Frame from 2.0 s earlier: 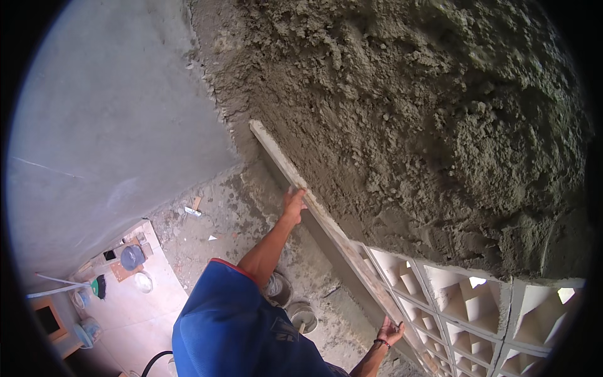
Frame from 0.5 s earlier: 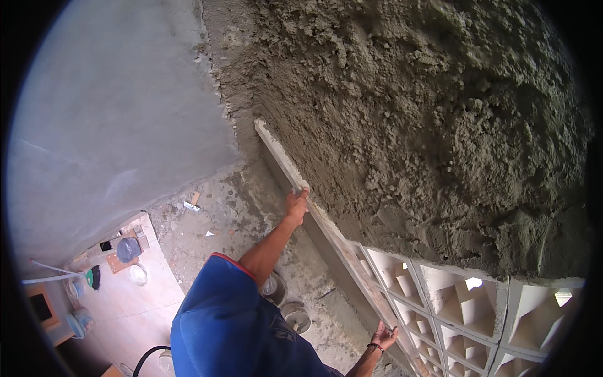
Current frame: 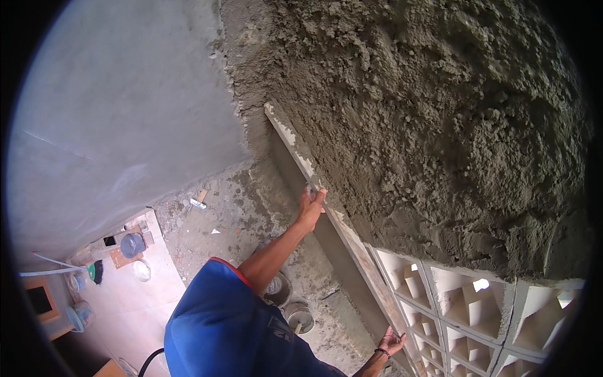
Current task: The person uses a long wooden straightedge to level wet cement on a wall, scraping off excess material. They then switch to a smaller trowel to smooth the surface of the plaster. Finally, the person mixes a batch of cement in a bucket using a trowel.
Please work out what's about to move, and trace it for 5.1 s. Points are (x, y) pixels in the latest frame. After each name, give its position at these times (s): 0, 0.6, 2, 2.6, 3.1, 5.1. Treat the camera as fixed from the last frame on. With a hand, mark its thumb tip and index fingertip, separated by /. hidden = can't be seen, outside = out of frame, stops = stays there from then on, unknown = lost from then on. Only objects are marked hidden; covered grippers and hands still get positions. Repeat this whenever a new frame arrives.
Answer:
long wooden straightedge: (354, 245) (345, 252) (343, 257) (342, 262) (344, 258) (358, 252)
left hand: (324, 189)/(309, 186) (311, 190)/(302, 193) (310, 196)/(302, 198) (306, 204)/(303, 206) (311, 201)/(302, 203) (317, 183)/(303, 184)
right hand: (406, 334)/(402, 330) (395, 327)/(393, 325) (393, 334)/(391, 332) (389, 330)/(387, 327) (389, 332)/(387, 329) (400, 329)/(397, 326)

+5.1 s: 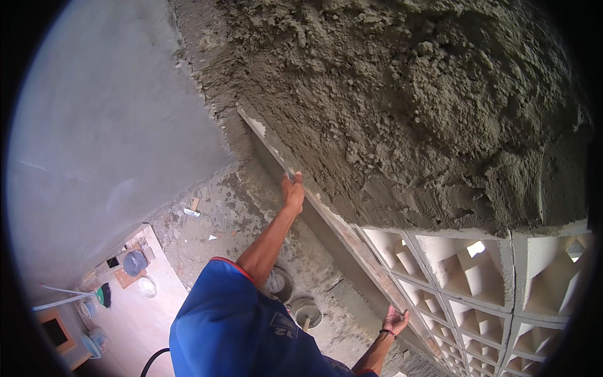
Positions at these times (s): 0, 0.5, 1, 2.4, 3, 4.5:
long wooden straightedge: (349, 238) (345, 239) (346, 240) (372, 237) (338, 268) (357, 239)
left hand: (296, 174)/(284, 177) (294, 170)/(278, 172) (296, 169)/(277, 170) (318, 147)/(294, 143) (282, 197)/(270, 188) (298, 162)/(287, 166)
right hand: (407, 311)/(404, 309) (407, 313)/(404, 311) (410, 316)/(406, 313) (429, 320)/(422, 317) (401, 337)/(399, 329) (423, 324)/(421, 320)

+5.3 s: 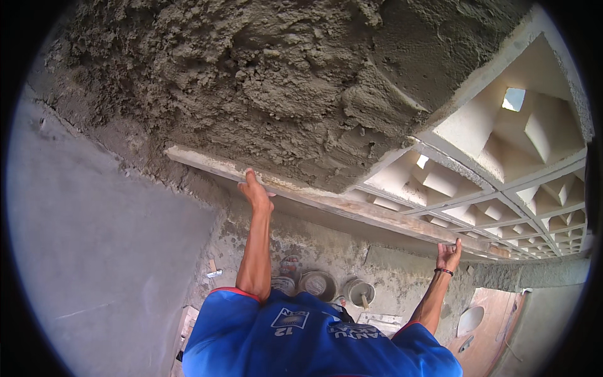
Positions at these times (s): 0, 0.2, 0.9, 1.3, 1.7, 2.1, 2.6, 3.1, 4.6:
long wooden straightedge: (345, 205) (346, 205) (352, 192) (352, 187) (344, 205) (346, 199) (347, 179) (368, 161) (349, 214)
left hand: (249, 167)/(247, 179) (248, 164)/(245, 175) (241, 143)/(242, 156) (244, 135)/(245, 147) (244, 165)/(241, 172) (244, 158)/(244, 166) (232, 129)/(230, 142) (234, 90)/(232, 109) (249, 182)/(249, 180)
right hand: (461, 239)/(456, 238) (462, 240)/(458, 241) (470, 237)/(462, 242) (475, 238)/(466, 241) (459, 241)/(455, 241) (467, 239)/(462, 239) (479, 238)/(470, 236) (487, 234)/(480, 230) (473, 251)/(469, 247)

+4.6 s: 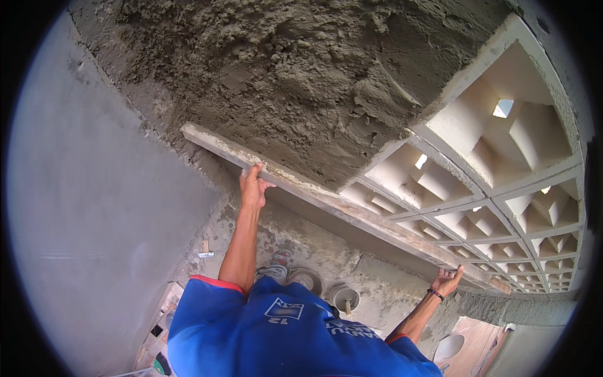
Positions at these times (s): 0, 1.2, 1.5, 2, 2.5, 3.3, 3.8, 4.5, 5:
long wooden straightedge: (347, 211) (360, 188) (368, 184) (358, 182) (377, 178) (405, 180) (415, 173) (351, 236) (340, 244)
left hand: (258, 165)/(258, 163) (250, 125)/(254, 130) (265, 118)/(266, 129) (250, 116)/(252, 126) (265, 107)/(267, 120) (313, 100)/(300, 116) (363, 108)/(333, 122) (296, 199)/(277, 208) (285, 202)/(268, 212)
right hand: (462, 269)/(458, 265) (482, 261)/(477, 256) (492, 262)/(486, 260) (485, 259)/(481, 259) (496, 263)/(489, 260) (500, 266)/(494, 262) (506, 268)/(500, 264) (463, 286)/(460, 282) (437, 282)/(432, 279)

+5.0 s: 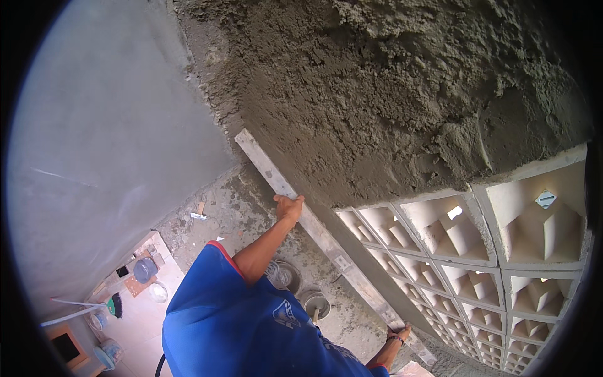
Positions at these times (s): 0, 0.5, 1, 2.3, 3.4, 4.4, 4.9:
long wooden straightedge: (337, 254) (375, 230) (412, 207) (447, 206) (482, 204) (425, 264) (357, 260)
left hand: (303, 196)/(281, 199) (308, 141)/(306, 141) (329, 88)/(323, 93) (323, 63)/(323, 81) (407, 50)/(384, 73) (326, 134)/(325, 127) (293, 173)/(264, 177)
right hand: (410, 322)/(406, 318) (452, 338)/(450, 333) (468, 336)/(480, 341) (494, 329)/(508, 330) (501, 337)/(514, 338) (467, 362)/(484, 358) (429, 349)/(442, 332)

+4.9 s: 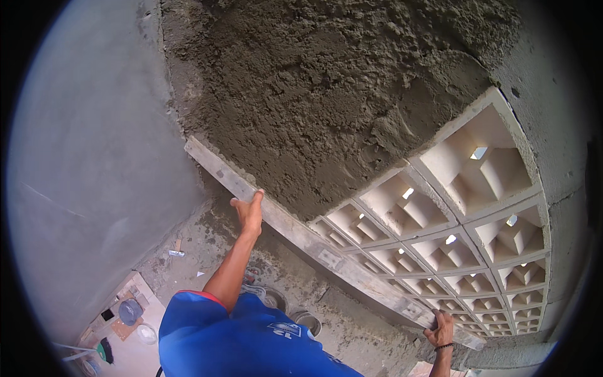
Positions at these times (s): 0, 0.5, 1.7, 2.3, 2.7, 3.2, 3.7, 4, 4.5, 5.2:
long wooden straightedge: (332, 258) (348, 220) (414, 153) (462, 144) (459, 136) (354, 237) (344, 224) (367, 204) (406, 183) (434, 165)
left hand: (260, 191)/(235, 200) (264, 147)/(259, 154) (304, 42)/(298, 61) (375, 0)/(350, 21) (383, 4)/(365, 25) (279, 161)/(250, 170) (275, 156)/(249, 161) (274, 122)/(250, 130) (304, 82)/(288, 94) (311, 35)/(298, 58)
right hand: (428, 328)/(435, 309) (465, 309)/(476, 295) (488, 291)/(507, 272) (496, 296)/(514, 279) (494, 300)/(513, 287) (443, 319)/(453, 300) (444, 315)/(452, 301) (473, 319)/(488, 298) (486, 300)/(501, 282) (496, 289)/(513, 271)

